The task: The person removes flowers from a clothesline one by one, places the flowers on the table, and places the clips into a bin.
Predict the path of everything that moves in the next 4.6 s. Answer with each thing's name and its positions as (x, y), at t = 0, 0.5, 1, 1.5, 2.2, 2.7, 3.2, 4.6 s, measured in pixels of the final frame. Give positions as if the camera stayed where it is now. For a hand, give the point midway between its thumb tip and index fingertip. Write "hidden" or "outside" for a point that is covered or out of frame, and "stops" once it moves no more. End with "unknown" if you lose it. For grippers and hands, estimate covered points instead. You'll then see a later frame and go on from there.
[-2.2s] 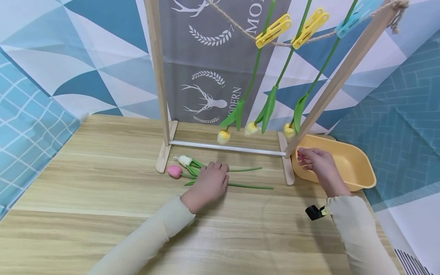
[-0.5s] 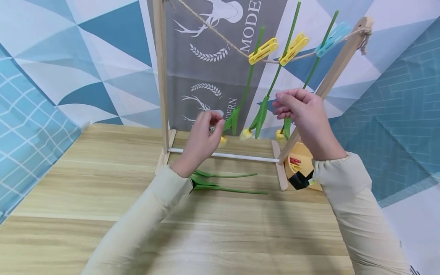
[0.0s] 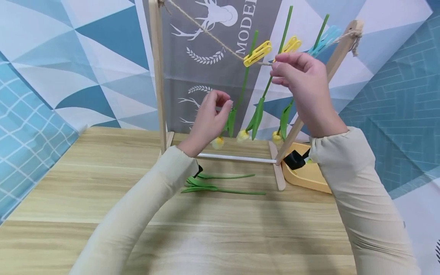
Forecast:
yellow tulip: (238, 105) (238, 105) (235, 118) (235, 120) (224, 128) (245, 77) (204, 123) (192, 166)
yellow clothes clip: (258, 53) (258, 53) (258, 52) (258, 52) (258, 57) (278, 44) (302, 73) (322, 137)
left hand: (226, 99) (238, 81) (245, 76) (250, 72) (246, 74) (240, 86) (238, 112) (227, 173)
right hand: (272, 59) (269, 40) (262, 41) (262, 40) (263, 47) (286, 36) (309, 68) (327, 135)

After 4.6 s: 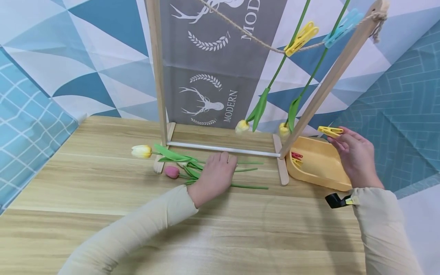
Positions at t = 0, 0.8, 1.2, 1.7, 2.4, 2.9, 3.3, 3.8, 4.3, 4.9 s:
yellow tulip: (192, 160) (190, 169) (191, 174) (194, 182) (197, 189) (198, 191) stops
yellow clothes clip: (331, 131) (320, 141) (314, 143) (308, 146) (300, 150) (298, 151) stops
left hand: (229, 167) (226, 176) (225, 182) (226, 191) (228, 198) (230, 200) (234, 203) (231, 204) (230, 202) (230, 200)
right hand: (337, 130) (326, 140) (318, 143) (313, 146) (305, 148) (301, 149) (299, 152) (298, 154) (298, 155) (301, 153)

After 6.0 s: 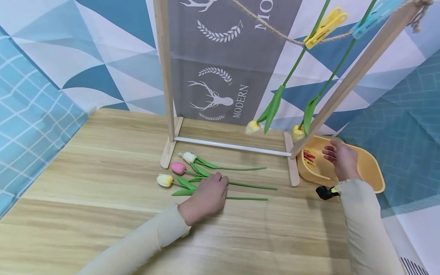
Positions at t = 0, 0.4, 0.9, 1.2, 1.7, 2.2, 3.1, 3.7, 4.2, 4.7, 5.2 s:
yellow tulip: (283, 86) (283, 86) (283, 86) (283, 86) (283, 86) (283, 86) (277, 96) (279, 99) (280, 100) (280, 101) (269, 107)
yellow clothes clip: (326, 27) (326, 27) (326, 27) (326, 27) (326, 27) (326, 27) (318, 33) (318, 30) (321, 30) (322, 32) (335, 24)
left hand: (222, 189) (215, 180) (218, 160) (222, 144) (237, 118) (261, 82) (294, 54) (304, 52) (307, 55) (309, 54) (305, 58)
right hand: (329, 140) (327, 137) (327, 127) (329, 110) (331, 72) (345, 17) outside (330, 5) (330, 7) (334, 7) outside

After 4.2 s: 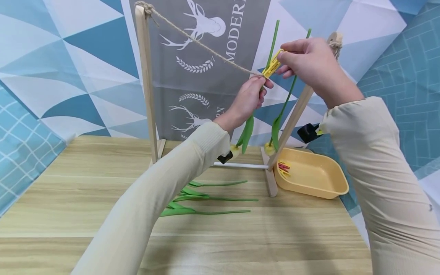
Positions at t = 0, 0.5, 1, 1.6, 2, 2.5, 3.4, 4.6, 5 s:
yellow tulip: (251, 118) (250, 119) (242, 125) (209, 126) (205, 131) (195, 157) (180, 193) (182, 217) (185, 223)
yellow clothes clip: (274, 64) (274, 66) (281, 60) (310, 59) (313, 92) (306, 125) (308, 157) (303, 164) (300, 165)
left hand: (265, 82) (267, 82) (264, 85) (248, 108) (236, 129) (220, 159) (202, 194) (204, 223) (207, 231)
right hand: (276, 48) (278, 49) (290, 44) (325, 49) (322, 82) (315, 118) (316, 153) (308, 162) (304, 165)

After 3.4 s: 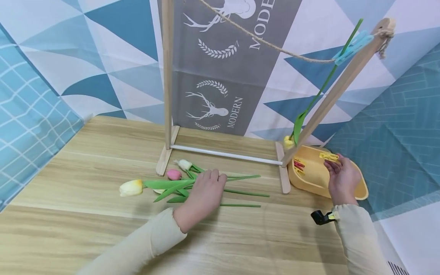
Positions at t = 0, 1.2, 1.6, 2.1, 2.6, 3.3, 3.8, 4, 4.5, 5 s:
yellow tulip: (192, 182) (192, 205) (195, 211) (197, 215) (197, 214) (200, 211) (200, 210) (200, 211) (198, 211) (205, 212)
yellow clothes clip: (329, 157) (322, 164) (318, 165) (312, 166) (310, 165) (306, 164) (306, 164) (306, 164) (309, 165) (309, 165)
left hand: (214, 185) (214, 214) (217, 222) (219, 228) (218, 227) (220, 225) (219, 225) (219, 224) (218, 225) (221, 221)
right hand: (338, 154) (328, 162) (322, 165) (321, 167) (318, 168) (311, 170) (312, 170) (314, 169) (319, 163) (318, 155)

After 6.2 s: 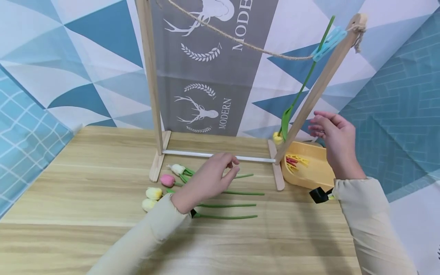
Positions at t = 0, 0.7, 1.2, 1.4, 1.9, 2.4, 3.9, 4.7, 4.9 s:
yellow tulip: (296, 99) (296, 99) (296, 99) (296, 99) (287, 113) (284, 120) (289, 82) (231, 125) (229, 129)
light blue clothes clip: (329, 44) (329, 44) (329, 44) (329, 44) (326, 44) (328, 46) (348, 39) (339, 82) (336, 90)
left hand: (234, 168) (253, 114) (287, 84) (294, 76) (310, 72) (313, 78) (288, 88) (265, 119) (262, 127)
right hand: (313, 113) (343, 53) (345, 31) (337, 27) (331, 29) (333, 34) (364, 26) (351, 78) (347, 87)

